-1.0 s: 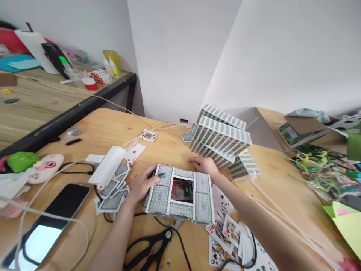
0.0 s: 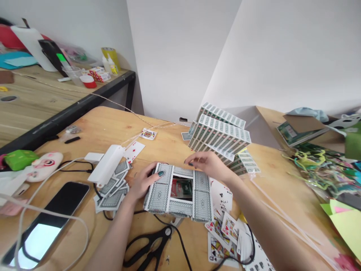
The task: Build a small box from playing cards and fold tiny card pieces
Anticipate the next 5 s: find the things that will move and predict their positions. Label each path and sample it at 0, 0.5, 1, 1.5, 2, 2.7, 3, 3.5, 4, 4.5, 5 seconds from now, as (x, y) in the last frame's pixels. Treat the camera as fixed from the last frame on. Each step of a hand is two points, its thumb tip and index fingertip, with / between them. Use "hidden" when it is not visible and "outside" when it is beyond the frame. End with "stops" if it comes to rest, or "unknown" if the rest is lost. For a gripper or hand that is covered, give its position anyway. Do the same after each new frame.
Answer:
playing-card box with square opening: (179, 192) (178, 192) (178, 192) (178, 192) (179, 192) (178, 192) (179, 192) (177, 192) (178, 185) (170, 154) (172, 154)
yellow hot glue gun: (243, 218) (243, 218) (243, 218) (243, 218) (243, 218) (243, 218) (243, 218) (243, 218) (243, 218) (243, 218) (242, 195)
left hand: (160, 173)/(165, 165) (161, 174)/(166, 165) (161, 174)/(166, 165) (161, 173)/(166, 165) (160, 173)/(165, 165) (161, 173)/(166, 165) (161, 174)/(166, 164) (161, 174)/(166, 166) (154, 169)/(160, 157) (146, 163)/(148, 148) (148, 162)/(148, 148)
right hand: (192, 164)/(185, 165) (184, 162)/(183, 162) (190, 161)/(188, 163) (189, 154)/(187, 153) (186, 153)/(185, 156) (187, 153)/(186, 150) (185, 152)/(185, 153) (194, 177)/(192, 180) (189, 203)/(193, 198) (186, 169)/(188, 163) (239, 202)/(244, 205)

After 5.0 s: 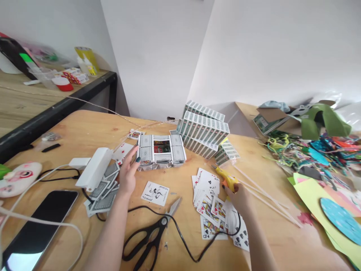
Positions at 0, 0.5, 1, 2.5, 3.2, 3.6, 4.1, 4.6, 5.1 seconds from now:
yellow hot glue gun: (227, 179) (239, 195) (240, 178) stops
small striped card structure: (226, 154) (226, 154) (226, 154) (230, 150) (234, 144) stops
right hand: (226, 186)/(231, 188) (241, 204)/(243, 202) (243, 183)/(244, 179) (229, 156)/(244, 143) (237, 149)/(240, 139) (231, 161)/(225, 159) (230, 159)/(226, 160) (185, 146)/(182, 147) (185, 144)/(183, 146)

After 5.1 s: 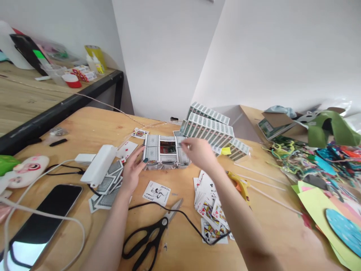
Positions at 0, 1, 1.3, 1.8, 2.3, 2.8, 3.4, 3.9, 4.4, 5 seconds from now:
small yellow paper scrap: (226, 151) (205, 145) (167, 147) hidden hidden hidden hidden (170, 152) stops
right hand: (190, 146)/(187, 147) (207, 141)/(207, 147) (164, 148)/(164, 149) unknown

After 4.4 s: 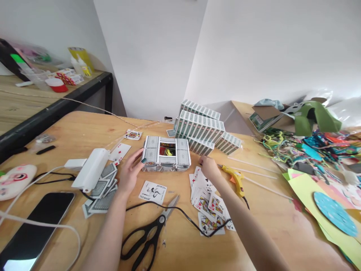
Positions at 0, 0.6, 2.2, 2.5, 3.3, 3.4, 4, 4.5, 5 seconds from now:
playing-card box with square opening: (166, 153) hidden (151, 150) (154, 150) (156, 150) (156, 151) (153, 151) (146, 142) (143, 138)
cut face-card piece: (133, 135) (133, 135) (133, 135) (133, 135) (158, 132) (162, 132) hidden hidden hidden
right hand: (206, 165)/(200, 163) (168, 154)/(163, 154) (149, 160)/(151, 156) (139, 122)/(141, 126) unknown

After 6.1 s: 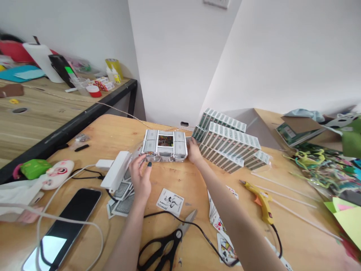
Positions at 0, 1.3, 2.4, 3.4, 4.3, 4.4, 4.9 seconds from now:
playing-card box with square opening: (165, 145) (175, 140) stops
gray-backed playing card: (189, 141) (191, 178) stops
bunch of cut gray-backed card pieces: hidden hidden (132, 180) (166, 172) (175, 178) stops
left hand: (150, 164)/(146, 156) (159, 165)/(154, 152) (141, 183)/(134, 170) (157, 169)/(161, 160) (162, 164)/(167, 158) (152, 163)/(154, 159) (149, 171)/(145, 172)
right hand: (188, 147)/(187, 139) (186, 152)/(183, 143) (204, 214)/(198, 207) (209, 221)/(203, 214) (202, 222)/(195, 214) (202, 222)/(195, 214) (201, 224)/(193, 216)

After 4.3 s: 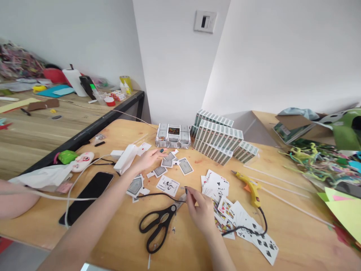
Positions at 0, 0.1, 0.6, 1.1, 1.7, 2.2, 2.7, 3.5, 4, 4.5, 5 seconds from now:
left hand: (161, 153)/(166, 151) (153, 154)/(155, 152) (151, 162)/(148, 163) (158, 161)/(158, 159) (177, 132)/(181, 130) (186, 160)/(186, 160) (185, 158)/(185, 159) (178, 131)/(180, 133) (184, 182)/(189, 171) (186, 171)/(189, 166) (150, 175)/(152, 169)
right hand: (190, 194)/(185, 190) (190, 194)/(185, 190) (188, 195)/(183, 191) (188, 194)/(183, 192) (195, 189)/(191, 186) (195, 189)/(191, 186) (195, 188)/(191, 186) (195, 188)/(190, 186) (194, 188)/(189, 186) (193, 189)/(188, 186) (190, 191)/(186, 189)

